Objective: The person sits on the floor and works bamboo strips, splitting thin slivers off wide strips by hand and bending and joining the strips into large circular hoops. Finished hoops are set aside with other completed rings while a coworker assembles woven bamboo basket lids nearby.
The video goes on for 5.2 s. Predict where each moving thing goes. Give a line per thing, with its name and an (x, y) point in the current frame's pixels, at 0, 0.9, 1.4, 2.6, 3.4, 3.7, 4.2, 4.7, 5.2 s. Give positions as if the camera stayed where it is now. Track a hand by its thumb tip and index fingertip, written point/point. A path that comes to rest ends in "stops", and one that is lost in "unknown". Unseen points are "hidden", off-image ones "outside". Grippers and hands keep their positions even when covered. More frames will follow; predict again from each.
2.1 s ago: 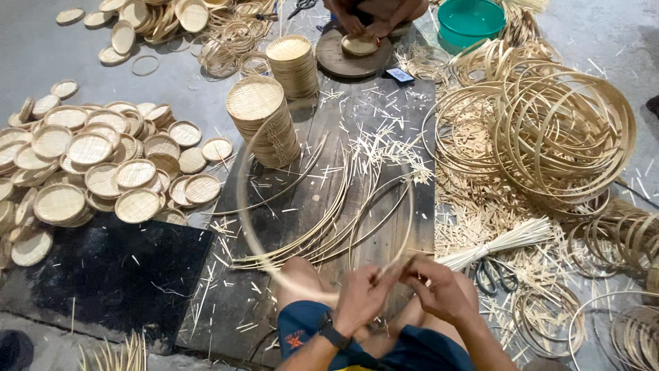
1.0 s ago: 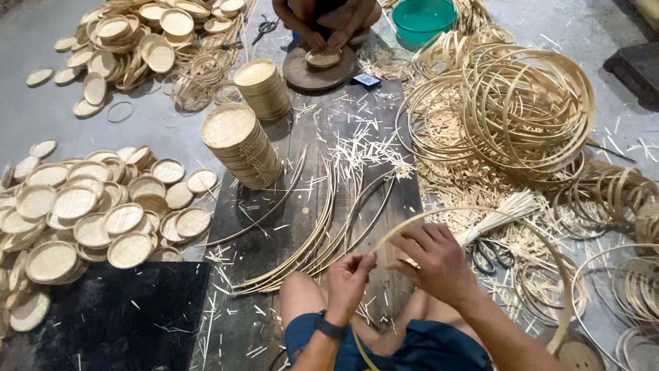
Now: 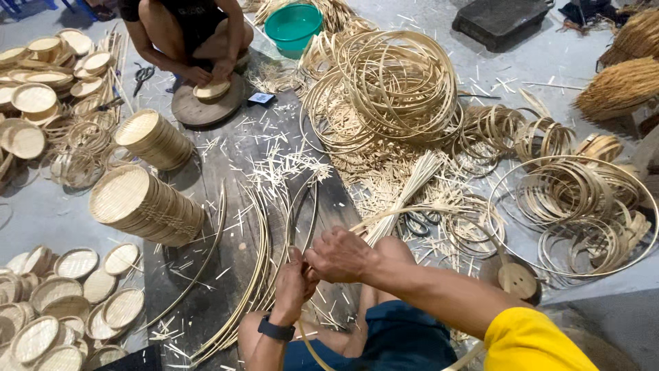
large bamboo hoop: (396, 294) (389, 294) (345, 254) (397, 290) (374, 267) (364, 255) (333, 220) (342, 269) (343, 264)
left hand: (291, 243)/(308, 277) (287, 261)/(294, 279) (240, 270)/(258, 270) (304, 222)/(315, 256) (278, 242)/(285, 268) (261, 246)/(269, 274) (222, 221)/(236, 235) (242, 238)/(248, 257) (245, 254)/(258, 252)
right hand: (312, 263)/(327, 258) (354, 211)/(377, 215) (424, 195)/(417, 190) (319, 251)/(339, 240) (371, 181)/(395, 191) (411, 166)/(416, 183) (430, 171)/(408, 178) (407, 186)/(407, 207) (411, 206)/(411, 216)

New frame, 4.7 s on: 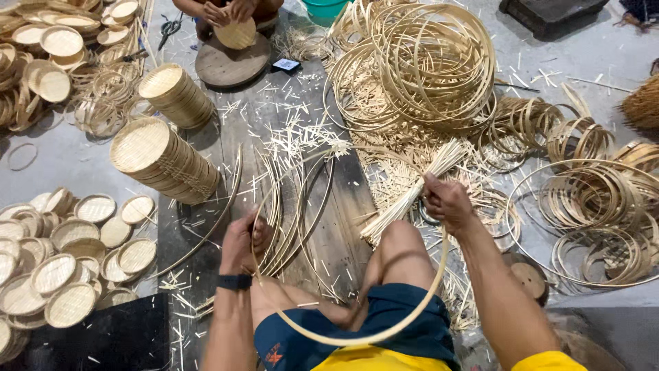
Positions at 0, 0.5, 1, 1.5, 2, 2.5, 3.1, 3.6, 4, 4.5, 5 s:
wide curved bamboo strip: hidden hidden hidden hidden hidden hidden hidden hidden hidden (244, 243) (263, 219)
wide curved bamboo strip: hidden hidden hidden hidden hidden hidden hidden hidden hidden (238, 220) (280, 207)
left hand: (254, 202)/(259, 221) (256, 219)/(268, 219) (282, 245)/(275, 244) (273, 254)/(263, 253) (286, 265)/(266, 262) (249, 237)/(242, 230) (249, 241)/(243, 231) (241, 261)/(238, 252) (249, 266)/(242, 257) (239, 236)/(232, 233) (286, 231)/(279, 230)
right hand: (426, 171)/(423, 193) (427, 193)/(425, 203) (404, 187)/(401, 190) (377, 260)/(380, 259) (377, 257)/(382, 254) (382, 253)/(385, 250) (380, 249)/(382, 246) (385, 255)/(387, 251) (382, 255)/(384, 250) (370, 258)/(370, 253) (294, 262)/(287, 257)

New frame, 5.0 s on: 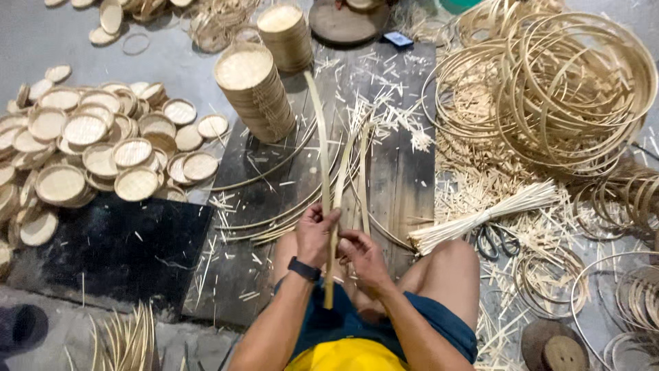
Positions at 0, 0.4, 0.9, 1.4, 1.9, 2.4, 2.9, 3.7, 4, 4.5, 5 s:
wide curved bamboo strip: (324, 180) (350, 178) (346, 161) (359, 157) (382, 128) (412, 180) (432, 217) (390, 211) (359, 236) (341, 248) (355, 235)
wide curved bamboo strip: (345, 175) (403, 156) (442, 143) (435, 169) (501, 122) (588, 134) (602, 130) (479, 138) (265, 88) (174, 141) (246, 80)
left hand: (341, 201)/(335, 198) (349, 218)/(348, 209) (337, 221)/(345, 228) (361, 225)/(363, 204) (388, 96)/(395, 74) (407, 185)/(424, 167) (431, 216)/(446, 200) (391, 212)/(406, 210) (282, 199)/(301, 193) (229, 235)/(243, 224) (272, 201)/(291, 200)
right hand: (337, 233)/(332, 225) (400, 240)/(399, 238) (425, 241)/(410, 253) (402, 231)/(398, 224) (427, 232)/(426, 222) (506, 180)/(509, 167) (516, 174)/(516, 167) (508, 177)/(505, 164) (427, 208)/(426, 205) (405, 213)/(403, 210) (415, 212)/(415, 211)

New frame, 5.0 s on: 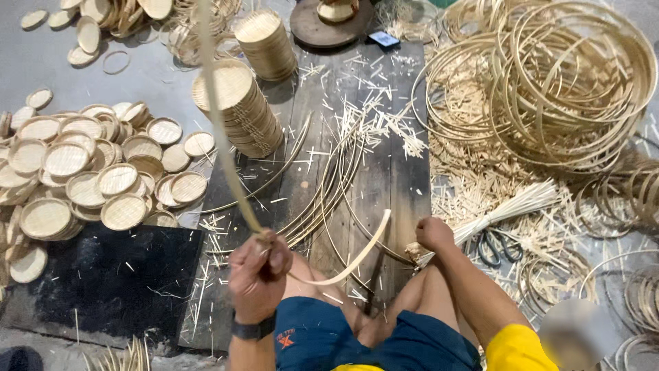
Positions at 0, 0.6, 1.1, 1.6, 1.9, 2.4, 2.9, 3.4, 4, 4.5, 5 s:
wide curved bamboo strip: (345, 273) (368, 226) (378, 241) (379, 247) (379, 248) (374, 255) (333, 251) (377, 224) (293, 264) (273, 256) (288, 276)
wide curved bamboo strip: (216, 118) (432, 79) (462, 100) (473, 115) (474, 118) (515, 136) (598, 146) (544, 119) (596, 225) (508, 171) (587, 260)
thin bamboo binding sliver: hidden (409, 230) (406, 236) (405, 249) (407, 250) (415, 238) (456, 239) (430, 242) (405, 231) (390, 248) (390, 252)
left hand: (255, 244)/(274, 240) (369, 222)/(382, 213) (381, 238)/(394, 228) (383, 244)/(398, 230) (384, 246)/(400, 233) (389, 255)/(403, 248) (415, 242)/(424, 230) (403, 209)/(412, 208) (400, 271)/(413, 269) (377, 230)/(393, 220) (396, 292)/(416, 288)
right hand: (411, 228)/(411, 226) (428, 241)/(420, 230) (408, 239)/(411, 231) (408, 251)/(409, 242) (411, 246)/(412, 236) (423, 233)/(420, 226) (465, 234)/(477, 225) (450, 281)/(446, 287) (409, 200)/(396, 222) (396, 272)/(392, 275) (402, 209)/(399, 231)

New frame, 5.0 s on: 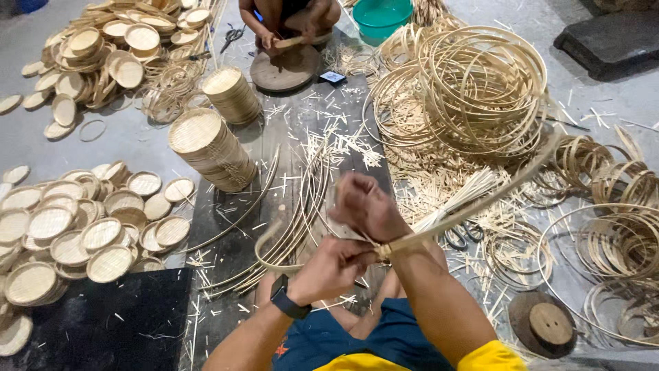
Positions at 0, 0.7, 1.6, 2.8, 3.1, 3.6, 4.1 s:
wide curved bamboo strip: (270, 263) (253, 267) (235, 272) (144, 169) (188, 322) (178, 338) (322, 272)
wide curved bamboo strip: (494, 196) (388, 120) (395, 159) (485, 179) (491, 143) (432, 129) (396, 111)
thin bamboo binding sliver: (350, 225) (343, 241) (331, 233) (320, 213) (318, 291) (323, 282) (338, 267)
left hand: (363, 260)/(378, 252) (324, 223)/(331, 224) (335, 228)/(336, 219) (311, 215)/(312, 213) (335, 224)/(337, 227) (343, 227)/(347, 230) (360, 211)/(365, 215)
right hand: (353, 188)/(354, 205) (359, 252)/(355, 256) (334, 241)/(331, 239) (316, 196)/(316, 196) (330, 221)/(333, 217) (329, 217)/(331, 213) (362, 225)/(359, 221)

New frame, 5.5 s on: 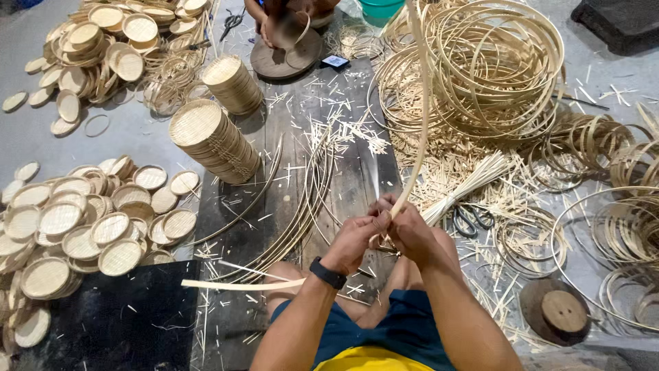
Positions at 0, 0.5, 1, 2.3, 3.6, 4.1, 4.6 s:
wide curved bamboo strip: (273, 285) (257, 272) (263, 274) (384, 295) (223, 292) (270, 316) (268, 313)
wide curved bamboo strip: (425, 108) (498, 126) (518, 117) (414, 133) (507, 273) (426, 278) (410, 286)
thin bamboo binding sliver: (376, 232) (395, 192) (396, 222) (249, 278) (276, 287) (354, 290) (357, 306)
left hand: (385, 213)/(387, 231) (398, 236)/(396, 252) (410, 235)/(389, 255) (318, 181)/(333, 185) (105, 209)/(136, 202) (305, 233)/(312, 241) (341, 252)/(349, 257)
right hand: (382, 202)/(377, 206) (400, 177)/(397, 182) (389, 167)/(393, 178) (414, 146)/(411, 152) (618, 162)/(622, 155) (385, 229)/(359, 236) (387, 249)/(355, 253)

